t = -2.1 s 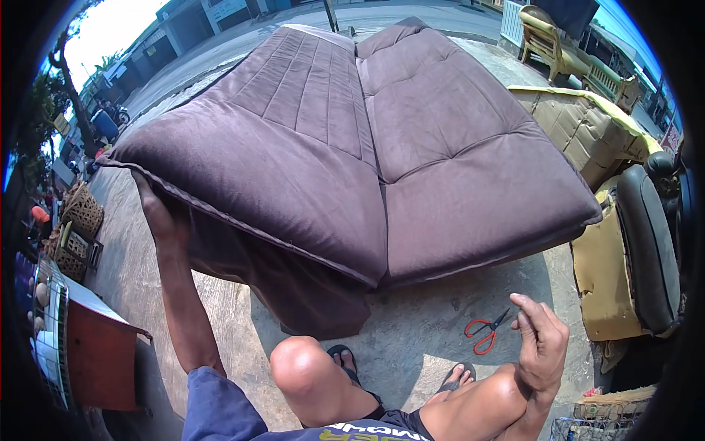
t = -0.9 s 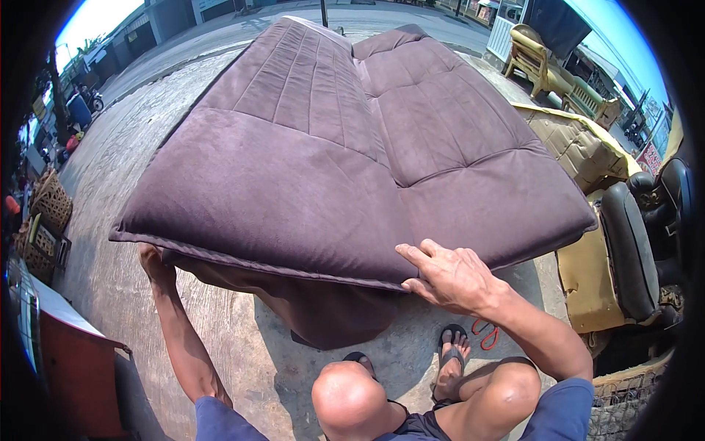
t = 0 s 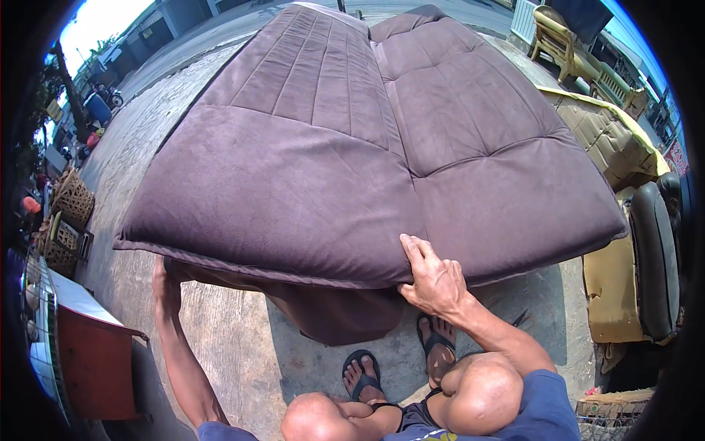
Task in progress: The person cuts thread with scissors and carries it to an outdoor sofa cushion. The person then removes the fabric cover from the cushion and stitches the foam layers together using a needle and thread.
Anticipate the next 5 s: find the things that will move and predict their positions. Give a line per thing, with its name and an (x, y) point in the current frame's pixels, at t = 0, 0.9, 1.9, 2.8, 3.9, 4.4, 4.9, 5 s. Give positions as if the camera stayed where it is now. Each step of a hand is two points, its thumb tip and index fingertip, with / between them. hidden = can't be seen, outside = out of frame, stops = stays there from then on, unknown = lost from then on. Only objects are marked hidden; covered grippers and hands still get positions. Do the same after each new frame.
purple fabric sofa cover: (358, 154) (343, 146) (333, 101) (345, 116) (327, 47) (344, 48) (353, 63) (358, 66)
left hand: (170, 257)/(178, 252) (26, 251)/(27, 236) (178, 235)/(167, 269) (192, 176)/(185, 186) (141, 144)/(142, 152) (269, 29)/(267, 40) (275, 47)/(277, 51) (272, 50)/(273, 59)
right hand: (408, 284)/(410, 236) (406, 285)/(407, 239) (345, 348)/(361, 313) (373, 282)/(369, 311) (222, 119)/(238, 128) (236, 84)/(260, 70) (237, 81)/(253, 81) (234, 81)/(251, 82)

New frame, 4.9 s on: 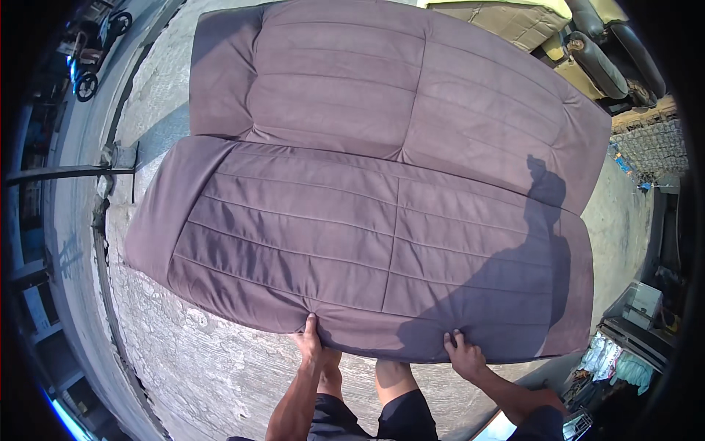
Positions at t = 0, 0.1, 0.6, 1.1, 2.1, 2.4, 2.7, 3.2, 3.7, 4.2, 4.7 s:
purple fabric sofa cover: (397, 198) (404, 193) (356, 170) (282, 158) (282, 153) (290, 166) (294, 168) (281, 158) (288, 151) (278, 157) (309, 175)
left hand: (310, 313)/(297, 306) (316, 317)/(314, 312) (162, 233)/(165, 238) (203, 144)/(190, 158) (217, 139)/(216, 141) (258, 147)/(256, 152) (258, 147)/(255, 154) (222, 131)/(221, 132) (256, 147)/(259, 151) (206, 135)/(195, 143) (226, 171)/(225, 158)
right hand: (458, 350)/(451, 333) (461, 353)/(454, 334) (388, 289)/(396, 272) (279, 276)/(296, 261) (261, 157)/(268, 152) (268, 152)/(276, 153) (275, 152)/(282, 154) (275, 152)/(283, 153) (259, 149)/(269, 150) (261, 154)/(272, 155) (305, 183)/(319, 174)

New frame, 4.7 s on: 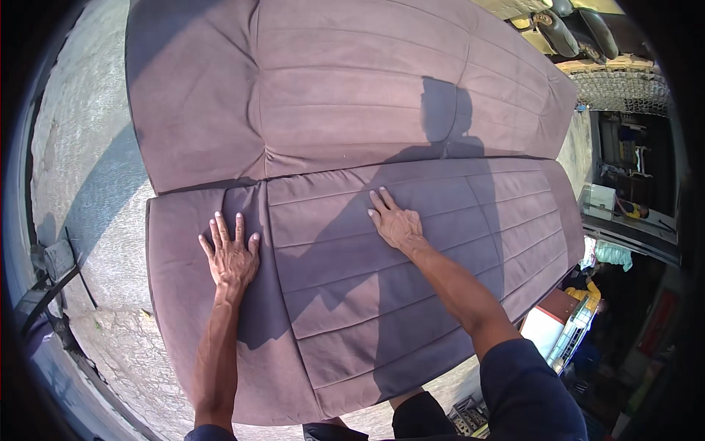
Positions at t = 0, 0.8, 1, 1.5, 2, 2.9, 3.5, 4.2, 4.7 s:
purple fabric sofa cover: (380, 204) (490, 219) (481, 216) (449, 202) (515, 199) (522, 111) (546, 128) (572, 167) (532, 172)
left hand: (246, 236)/(228, 217) (419, 343)/(438, 324) (419, 337)/(438, 316) (400, 342)/(411, 322) (453, 348)/(476, 310) (520, 68)/(540, 32) (484, 372)/(478, 359) (541, 198)/(539, 194) (505, 190)/(504, 177)
right hand: (369, 213)/(372, 195) (492, 299)/(472, 296) (484, 296)/(471, 292) (465, 303)/(458, 297) (523, 291)/(512, 291) (560, 104)/(558, 106) (557, 113)/(558, 109) (615, 207)/(611, 202) (529, 263)/(523, 263)

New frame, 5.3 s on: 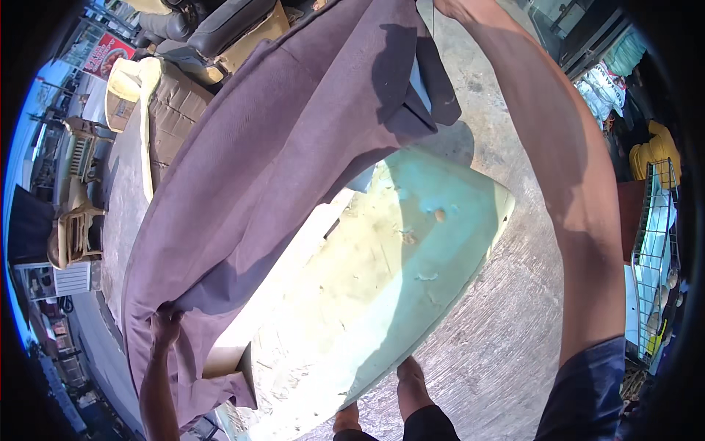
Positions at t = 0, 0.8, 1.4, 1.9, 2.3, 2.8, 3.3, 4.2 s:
purple fabric sofa cover: (264, 165) (178, 354) stops
pale pink foam sheet: (286, 270) (239, 265) (232, 293) (213, 287) (218, 298) (217, 291) (218, 294) (229, 301)
long upholstery needle: hidden hidden hidden hidden (251, 291) (253, 271) (258, 272) (283, 281)
thin sewing thread: hidden hidden (252, 330) (249, 321) (247, 314) (270, 347) (269, 342) (266, 334)
left hand: (179, 313)/(178, 304) (263, 330)/(242, 315) (226, 331)/(220, 317) (246, 320)/(243, 309) (265, 324)/(265, 320) (305, 369)/(303, 363) (245, 310)/(243, 302) (297, 343)/(296, 341)
right hand: outside (287, 293)/(266, 292) (253, 275)/(236, 274) (241, 288)/(226, 282) (245, 299)/(227, 294) (243, 285)/(227, 279) (247, 285)/(231, 281) (264, 293)/(250, 290)

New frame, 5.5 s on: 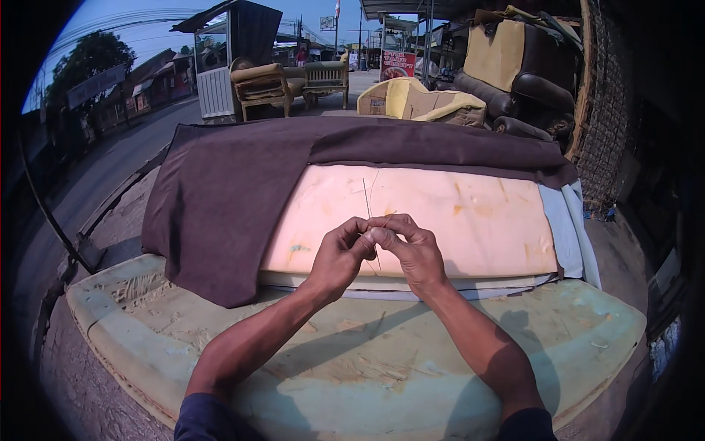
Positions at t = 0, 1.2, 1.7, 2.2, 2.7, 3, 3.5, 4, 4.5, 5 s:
long upholstery needle: (370, 218) (372, 222) (355, 215) (365, 214) (366, 216) (368, 217) stops
left hand: (376, 231)/(379, 238) (384, 233)/(384, 237) (356, 221)/(338, 180) (362, 232)/(364, 224) (362, 237)/(369, 228) stops
right hand: (376, 236)/(371, 224) (395, 218)/(384, 209) (390, 220)/(384, 224) (395, 219)/(384, 222) (393, 223)/(382, 224) stops

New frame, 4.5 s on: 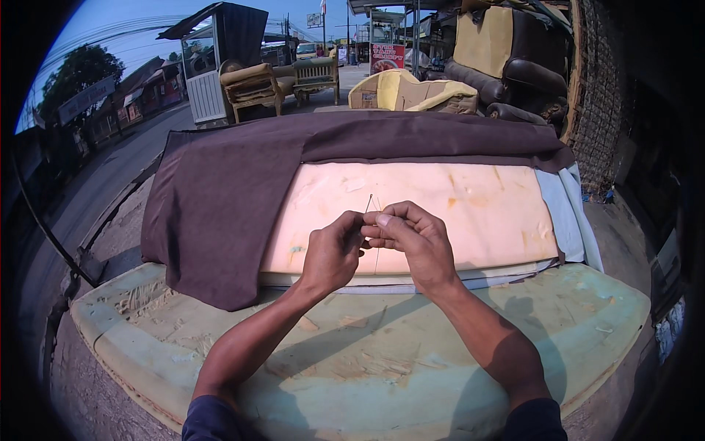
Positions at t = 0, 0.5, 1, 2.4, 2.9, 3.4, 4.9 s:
long upholstery needle: (366, 212) (367, 212) (367, 213) (366, 212) (367, 213) (366, 213) (381, 240)
thin sewing thread: (379, 228) (379, 229) (378, 230) (379, 229) (380, 230) (381, 231) (395, 241)
left hand: (358, 231)/(366, 223) (357, 231)/(366, 222) (355, 231)/(363, 222) (357, 231)/(364, 223) (358, 231)/(365, 223) (358, 230)/(364, 222) (348, 252)/(367, 238)
right hand: (386, 216)/(376, 221) (384, 216)/(376, 223) (383, 217)/(375, 222) (384, 218)/(376, 222) (385, 216)/(376, 222) (384, 217)/(376, 222) (413, 198)/(408, 198)

